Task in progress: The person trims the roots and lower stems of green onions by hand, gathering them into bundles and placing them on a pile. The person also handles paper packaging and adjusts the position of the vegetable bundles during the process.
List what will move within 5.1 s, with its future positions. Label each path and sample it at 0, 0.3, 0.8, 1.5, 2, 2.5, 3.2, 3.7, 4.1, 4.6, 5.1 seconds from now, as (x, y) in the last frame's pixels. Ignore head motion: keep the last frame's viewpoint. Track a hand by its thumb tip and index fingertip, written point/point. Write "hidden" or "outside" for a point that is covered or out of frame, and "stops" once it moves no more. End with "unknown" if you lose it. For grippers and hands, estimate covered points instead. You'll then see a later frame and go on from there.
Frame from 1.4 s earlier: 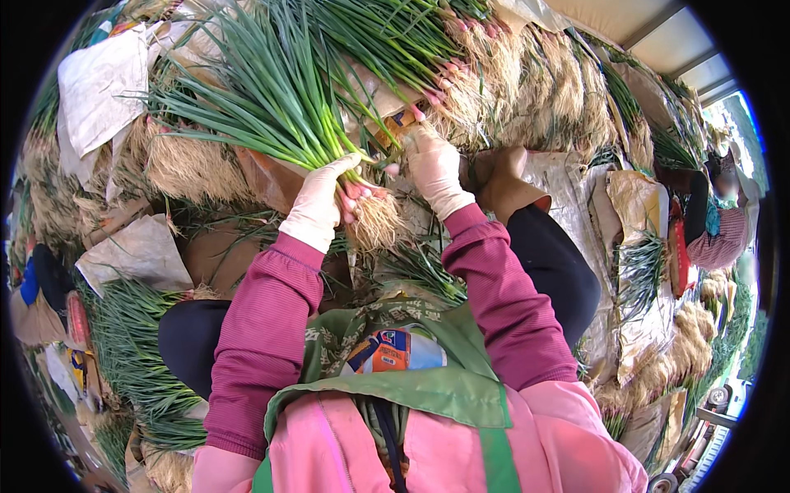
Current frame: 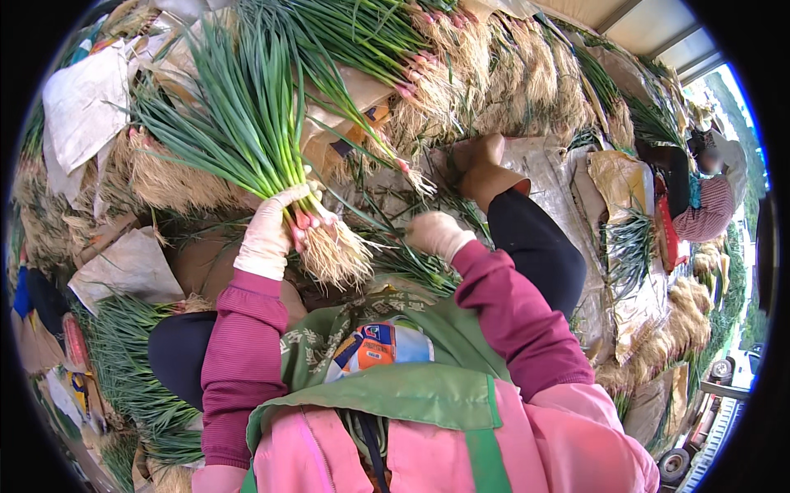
large bunch of green onions: (262, 148) (262, 145) (287, 180) (304, 172) (311, 177) (310, 180) (296, 162) (282, 159) (283, 158) (294, 162) (239, 125)
single green onion: (352, 113) (350, 111) (354, 127) (348, 175) hidden hidden hidden hidden hidden hidden hidden
single green onion: hidden hidden (334, 103) (334, 103) (347, 117) (357, 187) hidden hidden hidden hidden hidden
single green onion: hidden hidden hidden hidden hidden (357, 97) (348, 86) (331, 155) hidden hidden hidden
left hand: (307, 184)/(312, 170) (303, 183)/(315, 173) (335, 212)/(344, 199) (348, 209)/(362, 202) (350, 223)/(359, 224) (350, 218)/(360, 212) (342, 205)/(356, 197) (325, 195)/(334, 186) (335, 209)/(342, 222) (325, 188)/(341, 169) (280, 114)/(292, 111)
right hand: (406, 226)/(404, 220) (414, 175)/(409, 146) (404, 173)/(406, 168) (402, 243)/(392, 232) (374, 172)/(381, 178) (376, 213)/(371, 223) (396, 141)/(409, 131) (364, 207)/(366, 204) (336, 186)/(348, 187) (400, 201)/(393, 187) (494, 273)/(490, 271)

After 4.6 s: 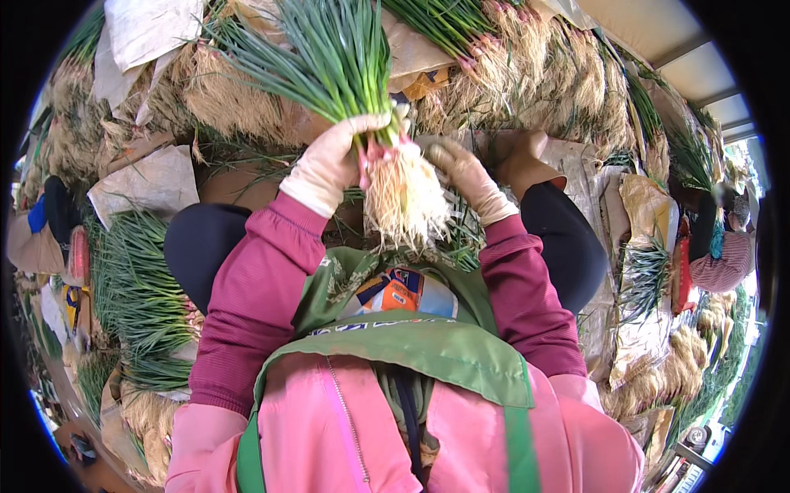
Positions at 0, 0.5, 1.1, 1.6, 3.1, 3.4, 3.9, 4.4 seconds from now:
large bunch of green onions: (358, 92) (324, 42) (49, 199) (96, 306) hidden hidden hidden hidden
small bunch of green onions: hidden hidden hidden hidden (435, 27) (371, 34) (380, 38) (365, 54)
left hand: (382, 119)/(398, 109) (364, 40)/(374, 41) (56, 184)/(75, 167) (98, 300)/(105, 292) (151, 108)/(156, 91) (357, 76)/(365, 60) (364, 102)/(375, 99) (374, 108)/(385, 110)
right hand: (442, 157)/(436, 146) (526, 215)/(523, 211) (428, 178)/(416, 166) (447, 205)/(446, 199) (466, 72)/(475, 63) (394, 101)/(409, 89) (406, 87)/(418, 83) (371, 78)/(366, 81)

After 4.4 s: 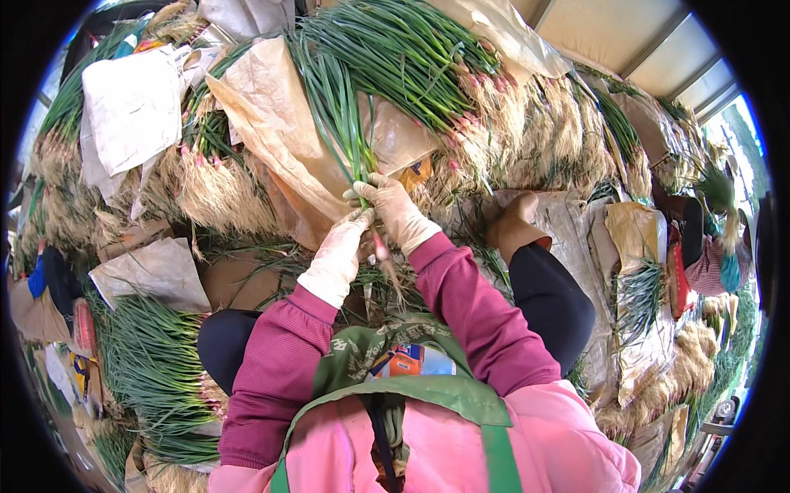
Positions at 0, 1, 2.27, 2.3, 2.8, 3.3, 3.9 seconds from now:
small bunch of green onions: (352, 154) (337, 160) (351, 166) (352, 166) (334, 163) stops
thin green onion stalk: hidden hidden (383, 157) (383, 157) (375, 142) (369, 167) hidden
left hand: (367, 212)/(378, 211) (359, 203)/(367, 209) (368, 216)/(375, 224) (366, 215)/(374, 224) (355, 196)/(368, 202) (372, 204)/(378, 210) (371, 201)/(382, 203)
right hand: (361, 181)/(356, 182) (366, 193)/(371, 183) (369, 189)/(372, 192) (383, 188)/(384, 194) (413, 176)/(423, 170) (403, 236)/(403, 226) (426, 169)/(429, 166)

